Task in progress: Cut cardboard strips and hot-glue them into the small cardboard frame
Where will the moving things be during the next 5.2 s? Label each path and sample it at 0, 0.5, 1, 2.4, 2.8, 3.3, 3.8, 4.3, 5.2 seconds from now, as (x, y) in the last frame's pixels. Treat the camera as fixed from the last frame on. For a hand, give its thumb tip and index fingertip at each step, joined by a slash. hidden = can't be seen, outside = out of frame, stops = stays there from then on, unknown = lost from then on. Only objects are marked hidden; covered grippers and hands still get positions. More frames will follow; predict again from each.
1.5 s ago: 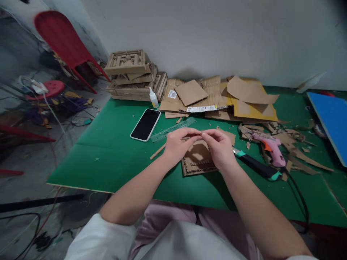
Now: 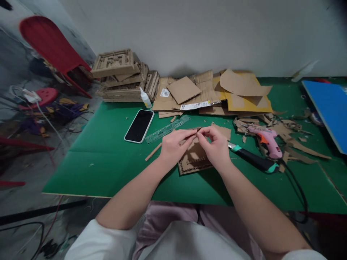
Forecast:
small thin cardboard strip: (197, 133) (195, 134) (196, 135) (201, 139) (205, 111) (227, 98) (230, 103) (231, 103) (228, 107)
left hand: (194, 136)/(198, 133) (194, 135)/(198, 133) (195, 136)/(199, 133) (197, 140)/(201, 138) (203, 117)/(207, 112) (221, 103)/(232, 92) (225, 106)/(234, 98) (226, 109)/(234, 101) (227, 110)/(234, 95)
right hand: (198, 134)/(198, 136) (196, 134)/(194, 135) (198, 134)/(197, 136) (268, 141)/(271, 147) (270, 136)/(269, 140) (235, 94)/(225, 94) (232, 100)/(225, 106) (235, 102)/(228, 109) (230, 106)/(233, 117)

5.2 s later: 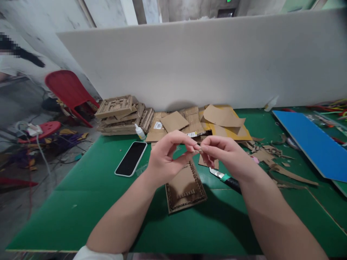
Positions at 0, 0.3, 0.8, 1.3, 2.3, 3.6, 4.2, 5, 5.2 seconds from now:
left hand: (196, 154)/(194, 145) (192, 152)/(200, 138) (186, 147)/(187, 144) (195, 147)/(186, 119) (195, 145)/(198, 144) (197, 147)/(200, 144) (197, 146)/(200, 145) (194, 147)/(198, 146) (196, 148)/(199, 148)
right hand: (201, 147)/(205, 156) (202, 147)/(206, 155) (202, 145)/(206, 153) (198, 145)/(190, 142) (202, 148)/(198, 146) (204, 145)/(198, 143) (205, 145)/(200, 143) stops

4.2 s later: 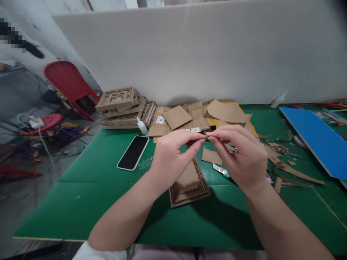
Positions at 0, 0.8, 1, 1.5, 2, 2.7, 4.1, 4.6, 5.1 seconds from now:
small thin cardboard strip: (207, 137) (208, 139) (208, 140) (209, 140) (211, 140) (209, 140) (209, 153) (210, 156) (211, 141)
left hand: (204, 141)/(208, 139) (202, 141)/(206, 140) (204, 143)/(207, 142) (206, 144)/(210, 143) (207, 147)/(214, 145) (204, 144)/(212, 141) (208, 159)/(219, 152) (204, 158)/(212, 157) (208, 145)/(210, 130)
right hand: (213, 140)/(208, 137) (212, 145)/(209, 141) (211, 144)/(209, 139) (211, 143)/(211, 138) (214, 144)/(210, 136) (212, 144)/(212, 138) (207, 150)/(212, 145) (201, 154)/(193, 144) (264, 182)/(265, 176)

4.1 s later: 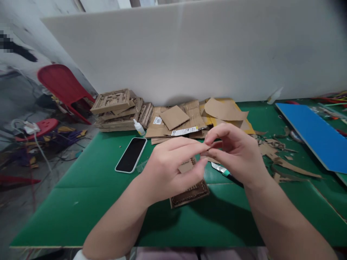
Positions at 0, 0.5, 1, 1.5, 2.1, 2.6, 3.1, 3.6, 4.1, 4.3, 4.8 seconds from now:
small thin cardboard strip: (205, 153) (207, 156) (207, 141) (208, 151) (213, 163) (211, 164) (211, 164) (219, 167) (220, 170) stops
left hand: (203, 159)/(214, 152) (201, 158)/(209, 157) (204, 144)/(205, 130) (202, 157)/(211, 137) (202, 173)/(225, 139) (214, 178)/(222, 131) unknown
right hand: (203, 150)/(207, 145) (198, 154)/(189, 145) (262, 179)/(263, 172) (264, 176)/(266, 167) (219, 164)/(211, 159) (219, 163)/(211, 157) (220, 169)/(211, 164) (225, 167)/(220, 164) (223, 171)/(223, 170) (225, 176)/(220, 171) (228, 174)/(223, 173)

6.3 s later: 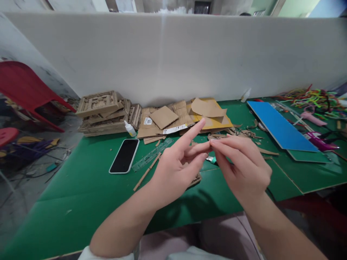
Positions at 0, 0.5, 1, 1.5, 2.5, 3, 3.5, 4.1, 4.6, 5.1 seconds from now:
small thin cardboard strip: (211, 144) (213, 147) (213, 152) (212, 158) (212, 159) (214, 158) (215, 157) (212, 155) (200, 158) (188, 152)
pink hot glue gun with orange trigger: (230, 150) (230, 150) (230, 150) (230, 150) (230, 150) (230, 150) (230, 150) (230, 150) (263, 138) (246, 125)
left hand: (208, 155)/(203, 122) (211, 160)/(209, 128) (215, 155)/(208, 134) (212, 158)/(203, 125) (214, 161)/(215, 157) (214, 160)/(216, 155) (212, 162)/(217, 152) (210, 160)/(215, 153) (199, 159)/(199, 157) (189, 153)/(188, 151)
right hand: (217, 150)/(210, 145) (217, 150)/(216, 146) (214, 155)/(215, 154) (213, 161)/(207, 155) (216, 158)/(213, 158) (220, 161)/(218, 156) (227, 162)/(229, 160) (244, 150)/(243, 154) (237, 150)/(237, 146) (229, 142)/(228, 141)

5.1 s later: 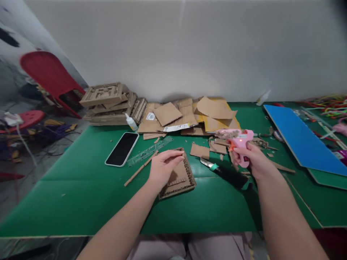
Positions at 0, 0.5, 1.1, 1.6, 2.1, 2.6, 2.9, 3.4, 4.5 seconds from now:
pink hot glue gun with orange trigger: (241, 141) (227, 153) (220, 158) stops
right hand: (233, 151)/(232, 148) (217, 163)/(220, 168) (212, 170)/(214, 170) (211, 170)/(214, 171) (211, 170)/(216, 174) (211, 170)/(219, 178) (210, 169)/(218, 177) (211, 170)/(217, 176) (211, 170)/(215, 172)

